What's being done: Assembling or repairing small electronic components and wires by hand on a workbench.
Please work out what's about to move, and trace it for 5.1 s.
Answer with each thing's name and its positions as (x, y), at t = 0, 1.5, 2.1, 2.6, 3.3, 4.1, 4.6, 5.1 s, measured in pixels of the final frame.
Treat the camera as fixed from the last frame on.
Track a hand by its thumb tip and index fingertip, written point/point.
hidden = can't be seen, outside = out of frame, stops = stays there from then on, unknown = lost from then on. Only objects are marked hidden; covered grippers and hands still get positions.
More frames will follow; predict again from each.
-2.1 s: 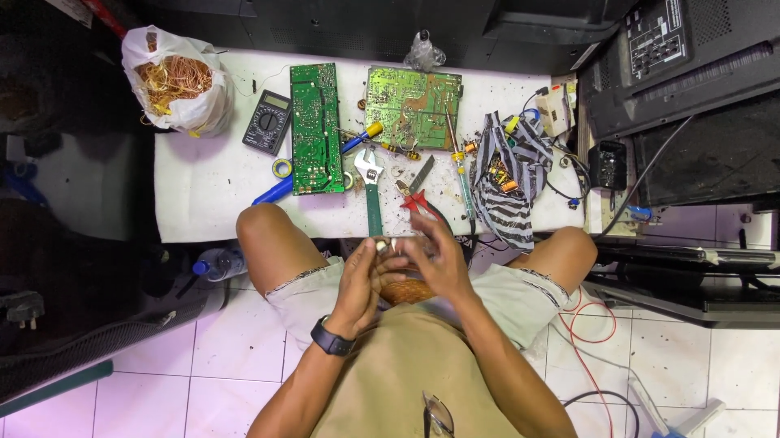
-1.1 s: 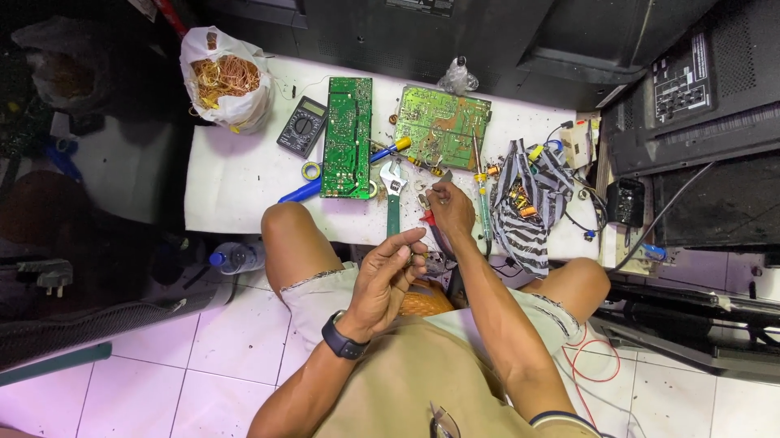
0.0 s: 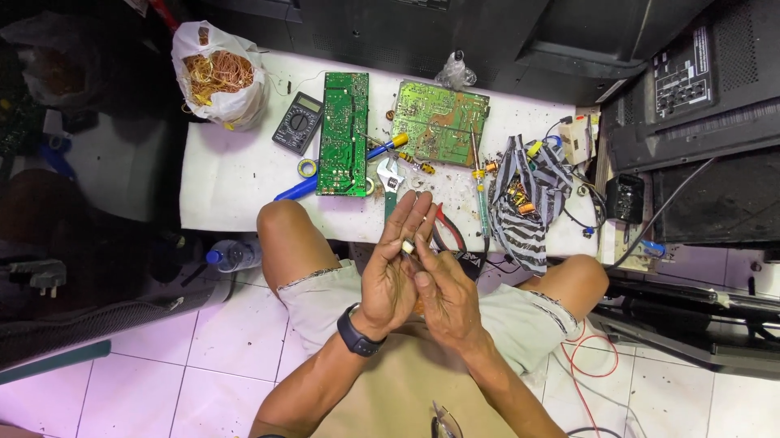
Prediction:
small inductor coil with cream tape: (407, 247) (431, 256) (435, 251) (432, 243) (431, 251) (426, 237) stops
flat metal cutter blade: hidden (448, 274) (452, 271) (450, 264) (446, 269) (439, 254) stops
left hand: (403, 244)/(411, 195) (423, 255)/(431, 242) (430, 257)/(435, 240) (425, 251)/(426, 233) (431, 261)/(424, 241) (424, 247)/(418, 229) (421, 238)/(424, 223) (427, 243)/(422, 222)
right hand: (427, 274)/(420, 239) (446, 283)/(437, 250) (438, 276)/(434, 249) (439, 268)/(439, 235) (447, 272)/(441, 247) (442, 258)/(434, 235) (447, 261)/(442, 236) (445, 250)/(435, 230)

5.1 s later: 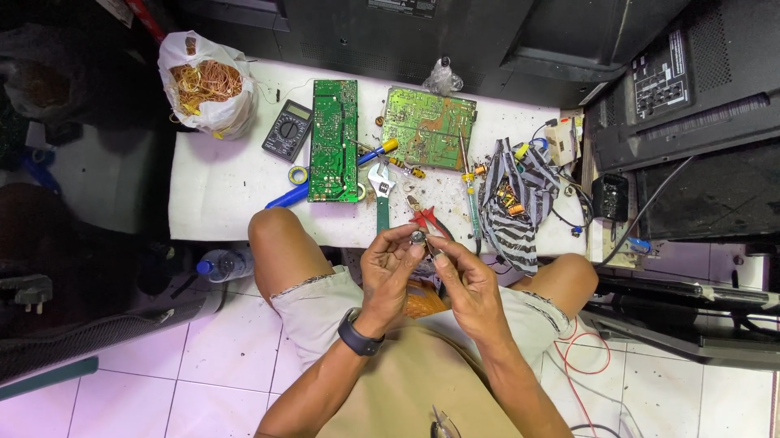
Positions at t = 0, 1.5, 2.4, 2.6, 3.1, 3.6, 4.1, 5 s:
small inductor coil with cream tape: (417, 238) (422, 241) (395, 237) (411, 240) (413, 247) (413, 241) stops
flat metal cutter blade: (431, 254) (449, 255) (506, 249) (496, 248) (468, 245) (439, 242) (426, 259) (435, 257)
left hand: (418, 245)/(412, 224) (408, 235)/(433, 221) (382, 232)/(411, 219) (398, 239)/(421, 221) (408, 250)/(413, 228) (403, 244)/(412, 223) (407, 244)/(411, 224) (424, 248)/(419, 227)
right hand: (436, 251)/(426, 232) (463, 266)/(448, 244) (510, 257)/(492, 232) (459, 269)/(461, 233) (428, 272)/(424, 240) (457, 263)/(443, 232) (428, 270)/(420, 237) (441, 260)/(432, 235)

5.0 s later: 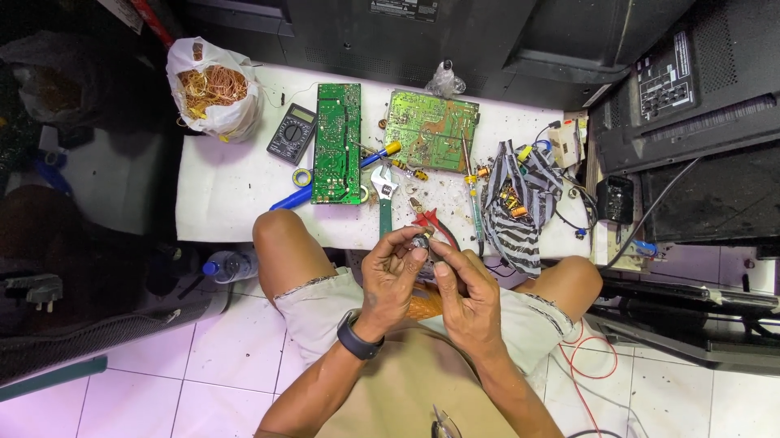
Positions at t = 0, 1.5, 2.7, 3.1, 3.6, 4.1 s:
left hand: (424, 249)/(420, 228) (417, 254)/(417, 241) (424, 259)/(418, 245) (430, 259)/(421, 241) (426, 252)/(430, 235) (421, 236)/(430, 226)

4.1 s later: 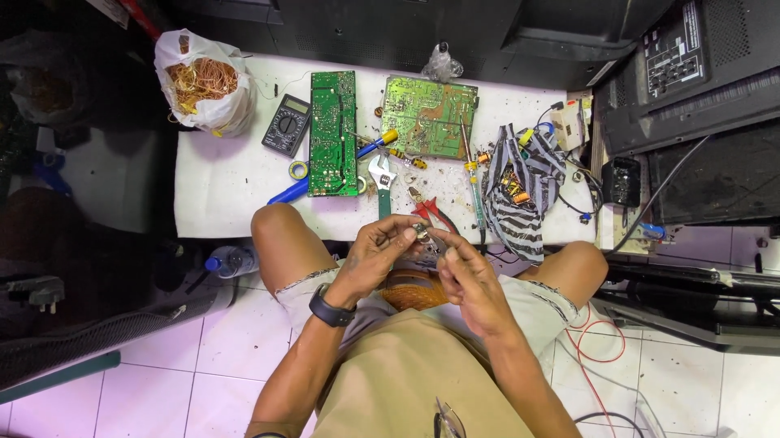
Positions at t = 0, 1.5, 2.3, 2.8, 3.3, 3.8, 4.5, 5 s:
small inductor coil with cream tape: (419, 230) (432, 242) (433, 238) (425, 234) (422, 240) (425, 244) (428, 254) (430, 251)
flat metal cutter blade: (438, 245) (448, 244) (452, 234) (457, 240) (461, 246) (466, 253) (472, 253) (475, 260)
left hand: (415, 228)/(425, 217) (438, 251)/(428, 229) (430, 244)/(439, 228) (414, 236)/(431, 217) (428, 243)/(431, 230) (426, 248)/(435, 234) (413, 249)/(439, 259) (432, 258)/(446, 260)
right hand: (450, 250)/(432, 230) (445, 245)/(446, 240) (449, 239)/(449, 235) (437, 244)/(441, 231) (436, 243)/(435, 243) (444, 244)/(441, 249) (445, 256)/(437, 261) (451, 256)/(446, 257)

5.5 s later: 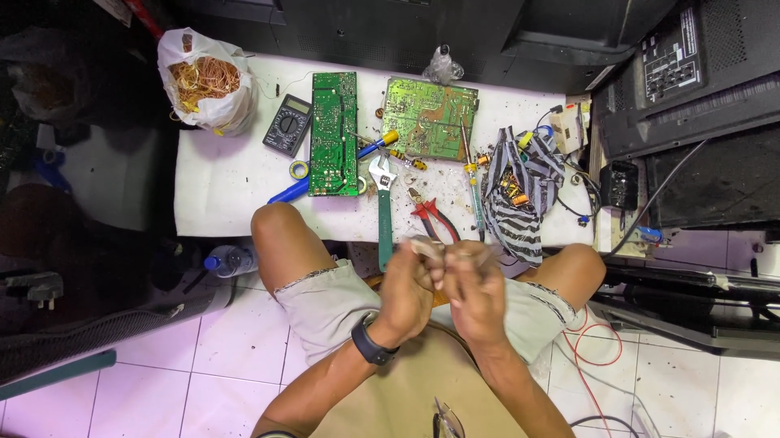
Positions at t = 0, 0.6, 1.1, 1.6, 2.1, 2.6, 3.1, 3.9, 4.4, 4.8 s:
small inductor coil with cream tape: (423, 248) (414, 241) (416, 247) (393, 256) (410, 253) (417, 245) (420, 253) (421, 244) (424, 251) (422, 244)
flat metal cutter blade: (483, 258) hidden hidden (532, 242) (440, 259) (431, 261) (439, 271) (436, 261) stops
left hand: (403, 240)/(436, 258) (405, 247)/(427, 226) (420, 254)/(417, 238) (381, 253)/(410, 248) (397, 252)/(410, 238) (410, 248)/(420, 233) (415, 251)/(421, 242) (410, 249)/(417, 229) (420, 262)/(421, 244) (418, 255)/(416, 238)
right hand: (490, 257)/(480, 255) (420, 261)/(439, 235) (432, 257)/(435, 256) (512, 235)/(508, 240) (435, 271)/(436, 236) (429, 273)/(425, 242) (432, 280)/(424, 250) (427, 267)/(429, 247) (431, 274)/(430, 243) (435, 273)/(441, 233)

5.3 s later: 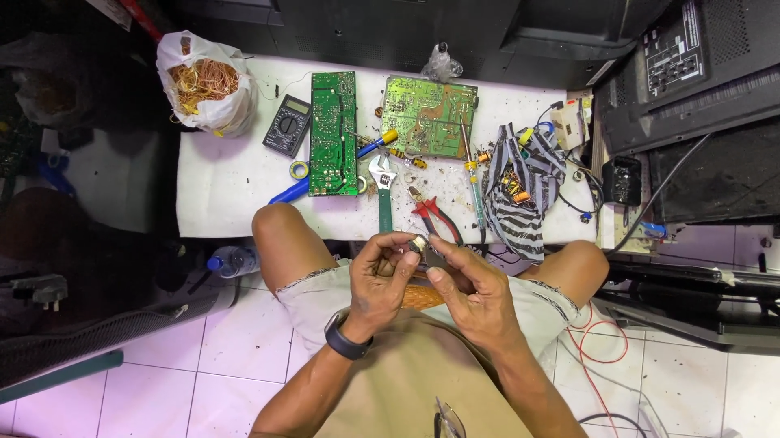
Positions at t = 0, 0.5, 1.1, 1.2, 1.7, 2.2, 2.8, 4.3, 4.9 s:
small inductor coil with cream tape: (417, 245) (416, 243) (417, 238) (429, 249) (416, 238) (421, 243) (421, 244) (428, 245) (440, 248)
flat metal cutter blade: (434, 259) (428, 259) (431, 256) (431, 255) (434, 252) (437, 259) (439, 261) hidden (455, 258)
left hand: (416, 253)/(411, 235) (414, 252)/(410, 235) (417, 247)/(411, 232) (426, 258)/(424, 243) (412, 247)/(416, 230) (417, 246)/(422, 232) (416, 252)/(418, 237) (427, 252)/(423, 238) (434, 256)/(435, 244)
right hand: (431, 274)/(429, 240) (428, 268)/(418, 242) (430, 257)/(422, 236) (452, 243)/(448, 222) (432, 267)/(425, 230) (433, 268)/(428, 235) (432, 269)/(429, 237) (441, 263)/(436, 244) (442, 263)/(447, 246)

